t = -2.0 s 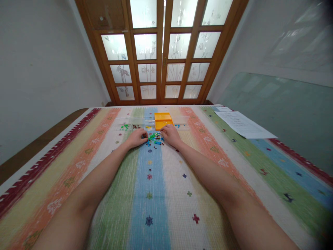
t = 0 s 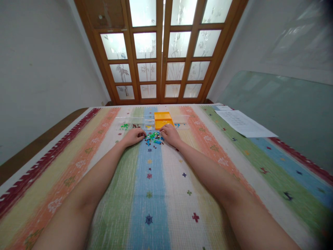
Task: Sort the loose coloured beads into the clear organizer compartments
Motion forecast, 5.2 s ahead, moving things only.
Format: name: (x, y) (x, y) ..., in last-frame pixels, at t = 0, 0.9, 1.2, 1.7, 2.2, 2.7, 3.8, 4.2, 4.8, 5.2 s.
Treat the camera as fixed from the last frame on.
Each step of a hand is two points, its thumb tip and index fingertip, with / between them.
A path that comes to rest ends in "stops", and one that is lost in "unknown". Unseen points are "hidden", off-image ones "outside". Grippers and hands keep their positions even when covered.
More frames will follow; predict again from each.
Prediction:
brown bead: (144, 135) (135, 125) hidden hidden hidden hidden hidden hidden hidden hidden
white bead: hidden hidden hidden hidden hidden (159, 136) (166, 124) hidden hidden hidden
left hand: (144, 138)/(147, 137) (136, 126)/(135, 125) (135, 125)/(136, 122) (147, 136)/(151, 136) (148, 137)/(150, 137) (147, 136)/(148, 137) (144, 134)/(148, 134) stops
right hand: (162, 131)/(160, 132) (161, 132)/(159, 133) (161, 132)/(160, 133) (161, 132)/(159, 133) (161, 133)/(159, 134) (161, 137)/(159, 137) (167, 126)/(165, 125) (167, 126)/(165, 122) (166, 128)/(163, 126) (165, 131)/(162, 131)

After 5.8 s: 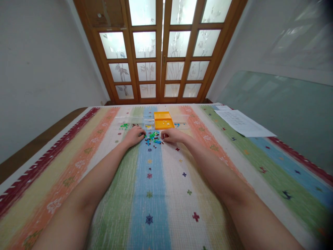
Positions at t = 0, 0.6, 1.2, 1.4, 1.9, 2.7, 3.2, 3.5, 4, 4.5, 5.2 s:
blue bead: (162, 137) (178, 122) hidden hidden hidden hidden hidden hidden hidden hidden hidden
brown bead: hidden hidden (144, 135) (143, 132) (137, 126) hidden hidden hidden hidden hidden hidden
white bead: hidden hidden hidden hidden hidden hidden hidden hidden (155, 134) (160, 130) (166, 131)
left hand: (144, 135)/(146, 136) (144, 136)/(145, 136) (144, 136)/(145, 136) (143, 134)/(144, 134) (136, 127)/(136, 126) (147, 137)/(148, 138) (147, 135)/(147, 136) (150, 133)/(149, 133) (152, 134)/(153, 135) (150, 133)/(152, 134) (149, 135)/(150, 136)
right hand: (164, 141)/(163, 140) (179, 122)/(178, 122) (172, 125)/(170, 125) (170, 127)/(168, 126) (170, 127)/(167, 127) (169, 128)/(167, 127) (169, 128)/(167, 127) (162, 129)/(160, 130) (155, 134)/(154, 135) (160, 129)/(160, 131) (168, 133)/(167, 133)

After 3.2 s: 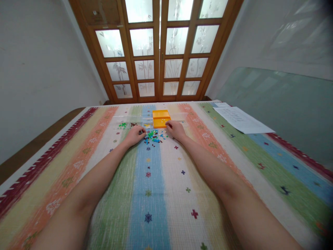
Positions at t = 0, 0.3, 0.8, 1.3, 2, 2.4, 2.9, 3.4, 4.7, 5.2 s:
white bead: hidden hidden (154, 132) (158, 128) (165, 130) (165, 126) hidden hidden hidden hidden
right hand: (168, 126)/(165, 126) (161, 128)/(159, 129) (153, 133)/(153, 134) (159, 128)/(159, 129) (167, 132)/(166, 132) (166, 127)/(165, 128) (168, 122)/(166, 117) (167, 125)/(164, 125) (158, 138)/(159, 139) (159, 134)/(158, 135)

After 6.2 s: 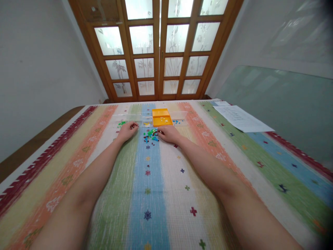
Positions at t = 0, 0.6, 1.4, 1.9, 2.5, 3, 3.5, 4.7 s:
blue bead: hidden (157, 140) (174, 119) (177, 119) hidden hidden hidden hidden
green bead: hidden hidden hidden (143, 133) (133, 125) (123, 122) hidden hidden
left hand: (138, 128)/(138, 127) (137, 126)/(139, 125) (143, 134)/(145, 134) (143, 134)/(145, 134) (133, 126)/(134, 124) (123, 124)/(123, 122) (144, 134)/(146, 134) (144, 134)/(146, 135)
right hand: (158, 133)/(158, 134) (157, 140)/(157, 139) (176, 119)/(175, 119) (178, 119)/(178, 118) (173, 121)/(172, 121) (167, 123)/(166, 122) stops

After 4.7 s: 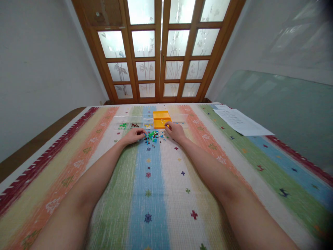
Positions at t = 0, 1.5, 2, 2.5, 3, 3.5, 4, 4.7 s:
blue bead: hidden hidden hidden hidden hidden (156, 136) (174, 120) hidden
left hand: (145, 136)/(147, 137) (142, 137)/(143, 135) (144, 141)/(145, 139) (144, 136)/(144, 137) (150, 134)/(149, 133) (152, 134)/(151, 134) (147, 139)/(147, 139) (146, 137)/(147, 138)
right hand: (167, 127)/(165, 126) (166, 127)/(165, 127) (166, 128)/(164, 127) (165, 128)/(164, 128) (156, 134)/(155, 134) (156, 135)/(154, 134) (175, 120)/(175, 122) (171, 124)/(170, 125)

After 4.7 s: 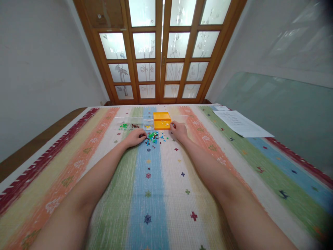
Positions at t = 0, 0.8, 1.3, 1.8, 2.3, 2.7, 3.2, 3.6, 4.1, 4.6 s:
brown bead: (146, 136) (137, 127) hidden hidden hidden hidden hidden hidden hidden hidden
green bead: hidden hidden hidden (144, 136) (139, 129) (125, 123) hidden hidden hidden hidden
blue bead: hidden hidden hidden hidden hidden (163, 137) (163, 138) (165, 135) (180, 125) (177, 125)
left hand: (146, 138)/(147, 139) (137, 128)/(138, 127) (142, 135)/(143, 134) (143, 138)/(144, 138) (139, 130)/(140, 129) (126, 124)/(126, 123) (127, 124)/(127, 121) (142, 133)/(144, 131) (146, 136)/(148, 136) (147, 137)/(148, 137)
right hand: (171, 125)/(170, 126) (168, 136)/(167, 138) (167, 136)/(166, 138) (165, 138)/(164, 140) (165, 139)/(164, 140) (165, 139)/(164, 139) (167, 141)/(164, 141) (166, 137)/(166, 139) (181, 125)/(179, 124) (179, 127)/(177, 126)

